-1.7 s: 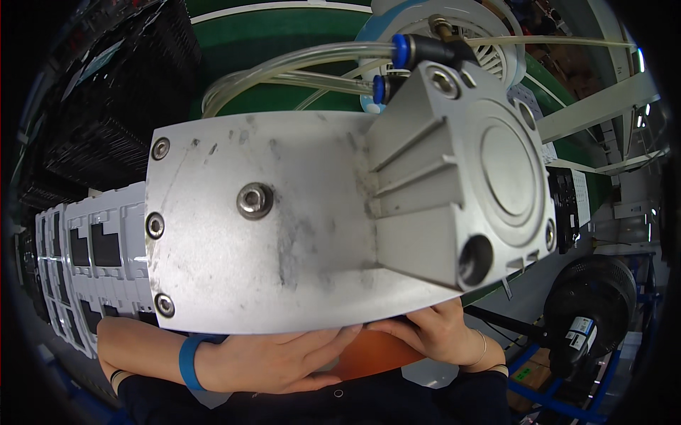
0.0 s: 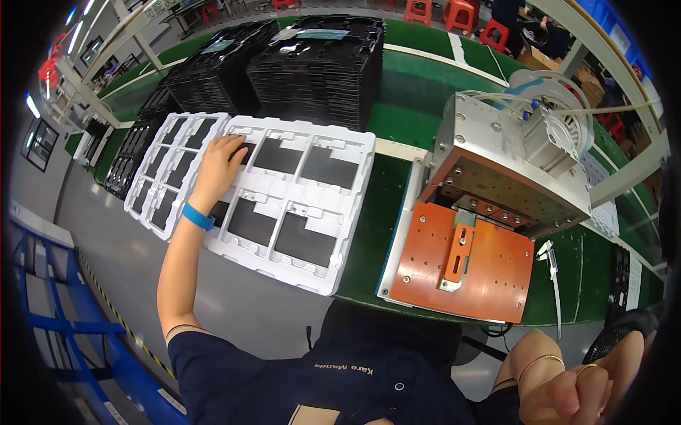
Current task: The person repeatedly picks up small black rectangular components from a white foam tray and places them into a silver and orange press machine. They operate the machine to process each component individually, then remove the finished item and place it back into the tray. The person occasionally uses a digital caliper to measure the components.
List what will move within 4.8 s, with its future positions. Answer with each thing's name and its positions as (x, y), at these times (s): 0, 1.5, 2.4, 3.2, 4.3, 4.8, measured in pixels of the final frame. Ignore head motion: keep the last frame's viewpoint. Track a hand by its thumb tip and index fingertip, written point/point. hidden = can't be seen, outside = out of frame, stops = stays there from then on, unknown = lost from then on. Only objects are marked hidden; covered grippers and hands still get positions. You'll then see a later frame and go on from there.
black notched flat component: (252, 223) (238, 215) (474, 274) (468, 274) (477, 264) (477, 275)
left hand: (243, 151)/(243, 138) (217, 100)/(225, 110) (435, 337)/(468, 294) (429, 343)/(462, 296) (440, 325)/(463, 276) (439, 327)/(459, 279)

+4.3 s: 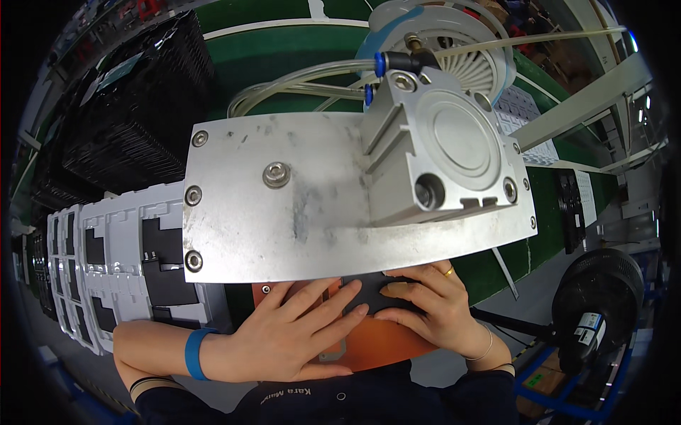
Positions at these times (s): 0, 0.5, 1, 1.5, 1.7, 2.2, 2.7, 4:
black notched flat component: (375, 292) (378, 305) (378, 307) (383, 295) (359, 325) (127, 235) (124, 242) (121, 247)
black notched flat component: (170, 285) (170, 285) (170, 285) (170, 285) (170, 285) (169, 279) (194, 315) (373, 315)
left hand: (349, 375)/(359, 313) (348, 376)/(356, 318) (348, 374)/(356, 317) (343, 350)/(356, 302) (324, 348)/(323, 310) (117, 231)/(107, 216) (130, 244)/(129, 224) (341, 382)/(361, 338)
right hand: (381, 317)/(387, 292) (380, 319)/(387, 295) (379, 321)/(388, 296) (394, 317)/(402, 292) (364, 342)/(374, 312) (201, 294)/(182, 273) (248, 327)/(217, 310) (378, 296)/(366, 284)

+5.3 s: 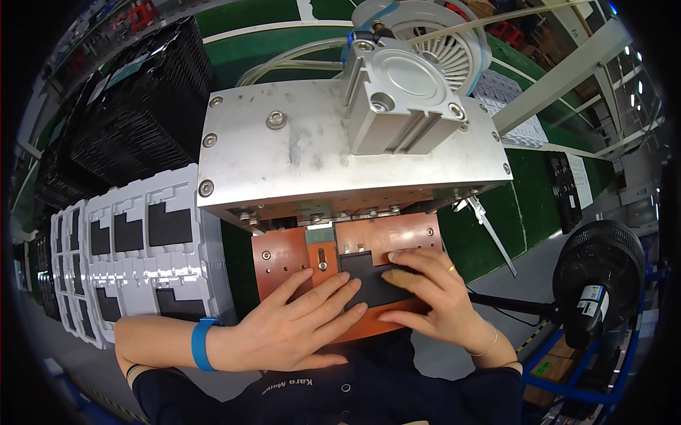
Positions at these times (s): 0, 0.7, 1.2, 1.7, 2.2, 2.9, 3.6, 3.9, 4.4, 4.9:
black notched flat component: (375, 283) (368, 254) (368, 259) (368, 260) (368, 260) (368, 250) (412, 263) (416, 276) (340, 338) (144, 289)
left hand: (343, 363)/(359, 310) (344, 357)/(354, 289) (346, 358)/(356, 292) (346, 356)/(355, 293) (346, 354)/(355, 293) (344, 344)/(356, 283) (339, 319)/(354, 285) (358, 311)/(347, 299) (319, 338)/(297, 351) (129, 296)/(135, 294)
right hand: (387, 303)/(389, 274) (381, 285)/(385, 259) (382, 289)/(392, 266) (383, 288)/(394, 267) (382, 288)/(395, 268) (381, 280)/(394, 261) (418, 262)/(433, 238) (424, 270)/(442, 253) (400, 237)/(401, 215) (400, 233)/(397, 208)

